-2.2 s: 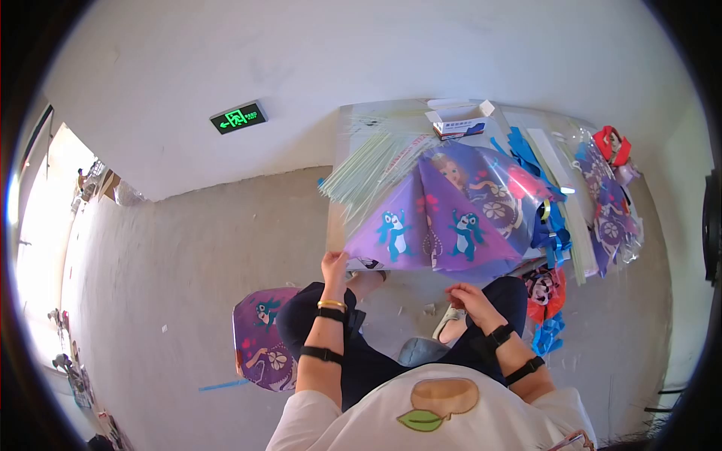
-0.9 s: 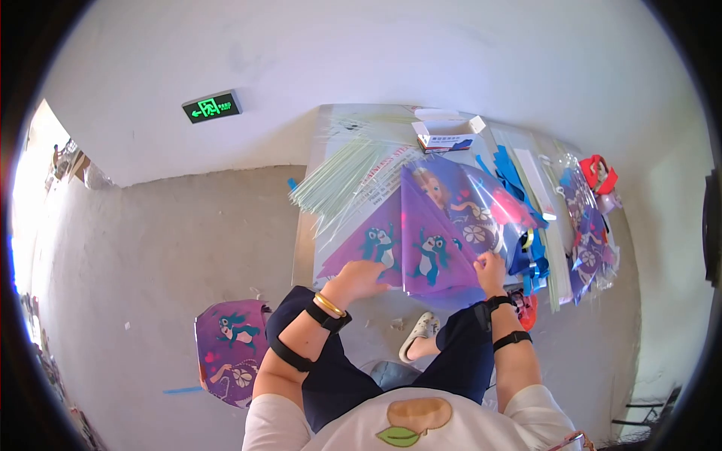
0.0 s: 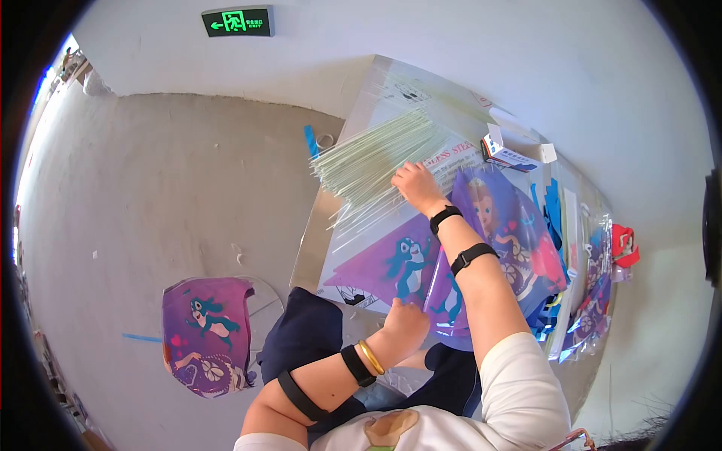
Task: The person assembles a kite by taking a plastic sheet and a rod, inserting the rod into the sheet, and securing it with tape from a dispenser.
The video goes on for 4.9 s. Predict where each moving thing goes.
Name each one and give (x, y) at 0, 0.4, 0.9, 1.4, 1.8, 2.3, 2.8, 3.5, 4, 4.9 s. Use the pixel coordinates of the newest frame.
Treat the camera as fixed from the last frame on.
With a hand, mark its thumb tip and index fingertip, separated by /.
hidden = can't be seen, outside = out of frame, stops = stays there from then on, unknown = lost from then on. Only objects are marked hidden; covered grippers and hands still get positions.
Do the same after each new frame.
thin white rod: (395, 186) (406, 238) (405, 241) (402, 241) (400, 242) stops
left hand: (413, 332)/(415, 325) (416, 345)/(419, 336) (416, 335)/(416, 319) (409, 314)/(407, 287) (398, 296)/(397, 268) (393, 292)/(389, 265) (392, 291)/(389, 265) unknown
right hand: (401, 183)/(400, 185) (414, 235)/(410, 235) (412, 244)/(409, 238) (409, 243)/(409, 237) unknown

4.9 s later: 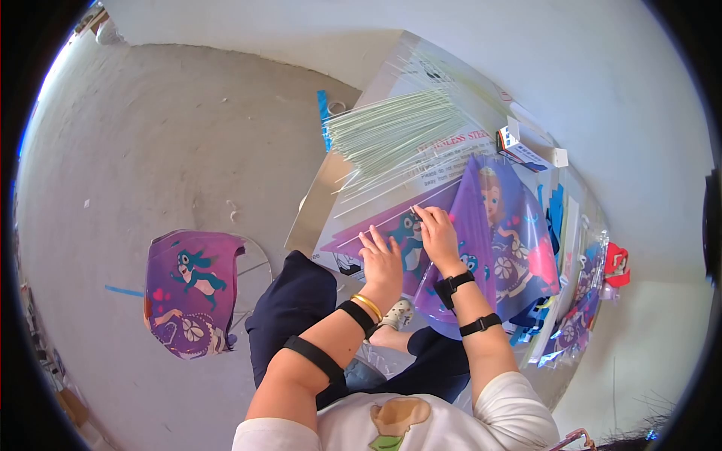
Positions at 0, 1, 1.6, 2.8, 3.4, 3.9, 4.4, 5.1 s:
purple printed kite sheet: (460, 242) (472, 244) (480, 243) (469, 244) stops
right hand: (424, 225)/(418, 208) (449, 222)/(453, 204) (463, 219)/(469, 211) (442, 214)/(440, 195) (421, 216)/(415, 205) stops

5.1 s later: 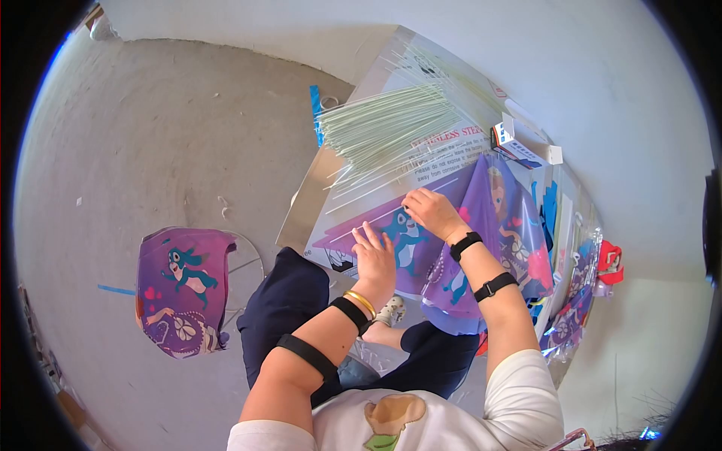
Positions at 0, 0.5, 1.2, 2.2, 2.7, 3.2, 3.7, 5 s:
strip of clear tape: hidden hidden hidden hidden hidden hidden (532, 316) (513, 378)
right hand: (410, 211)/(409, 205) (411, 211)/(408, 204) (423, 220)/(421, 198) unknown

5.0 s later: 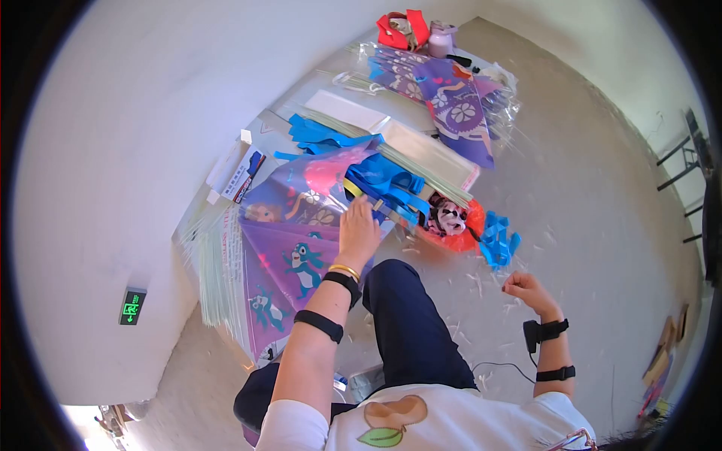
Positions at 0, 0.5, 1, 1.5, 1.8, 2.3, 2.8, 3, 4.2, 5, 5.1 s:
strip of clear tape: (440, 242) (441, 250) (441, 250) (409, 261) (296, 310) (235, 312) (235, 307) (238, 303) stops
left hand: (377, 223)/(373, 202) (377, 223)/(378, 203) (382, 210)/(383, 214) (339, 239)/(336, 240) (253, 345)/(253, 348) (240, 361)/(244, 363) (240, 356)/(243, 357) (244, 352)/(245, 351) stops
right hand: (506, 288)/(505, 289) (505, 289)/(503, 291) (502, 291)/(501, 292) (486, 288)/(486, 287) (350, 264)/(351, 263) (231, 247)/(231, 251) (234, 247)/(232, 243) (238, 246)/(235, 242) stops

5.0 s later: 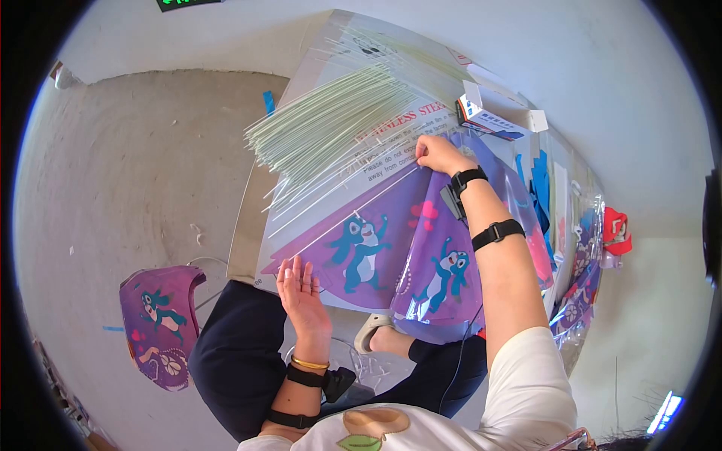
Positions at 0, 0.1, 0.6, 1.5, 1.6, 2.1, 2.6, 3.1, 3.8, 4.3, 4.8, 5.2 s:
left hand: (287, 274)/(286, 260) (286, 272)/(287, 260) (286, 272)/(288, 261) (297, 274)/(291, 262) (298, 275)/(291, 262) (301, 276)/(291, 263) (302, 277)/(290, 263) (299, 279)/(290, 264) (293, 297)/(282, 282) (279, 311)/(263, 293) (299, 310)/(280, 281) (310, 307)/(280, 278)
right hand: (419, 161)/(419, 154) (418, 162)/(419, 155) (420, 162)/(421, 157) (421, 162)/(427, 158) (425, 157)/(428, 156) (420, 193)/(400, 183) (346, 243)/(328, 234) (306, 273)/(292, 262) (294, 290)/(275, 277) (299, 294)/(276, 282) (309, 290)/(298, 267) (349, 243)/(346, 221)

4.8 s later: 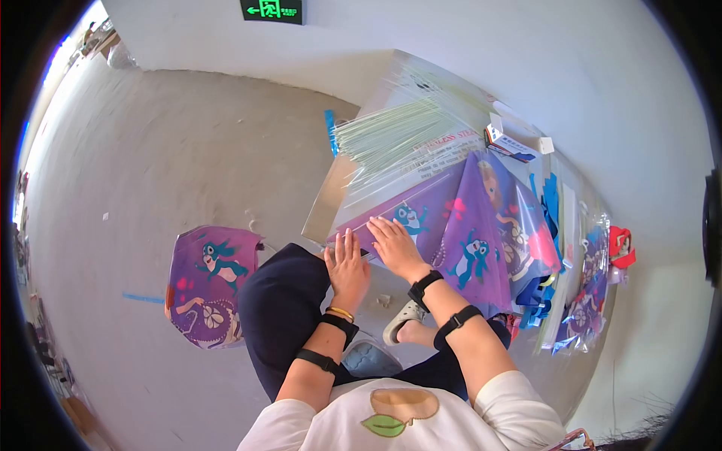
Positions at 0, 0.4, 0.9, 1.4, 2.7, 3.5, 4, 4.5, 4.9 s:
thin white rod: (397, 204) (397, 204) (397, 204) (397, 204) (397, 204) (413, 199) stops
strip of clear tape: (399, 203) (399, 203) (399, 203) (399, 203) (399, 203) (414, 199) stops
left hand: (362, 263)/(355, 234) (372, 261)/(354, 232) (372, 262)/(356, 232) (395, 224)/(389, 202) (415, 188)/(416, 186) (422, 186)/(422, 186) (424, 187)/(425, 187) (422, 186)/(424, 176) (431, 179)/(432, 164)
right hand: (376, 243)/(371, 224) (408, 214)/(407, 199) (439, 191)/(441, 178) (438, 216)/(438, 204) (435, 199)/(437, 194) (440, 191)/(440, 189) (439, 200)/(441, 198) (439, 178)/(435, 175) (455, 183)/(453, 185)

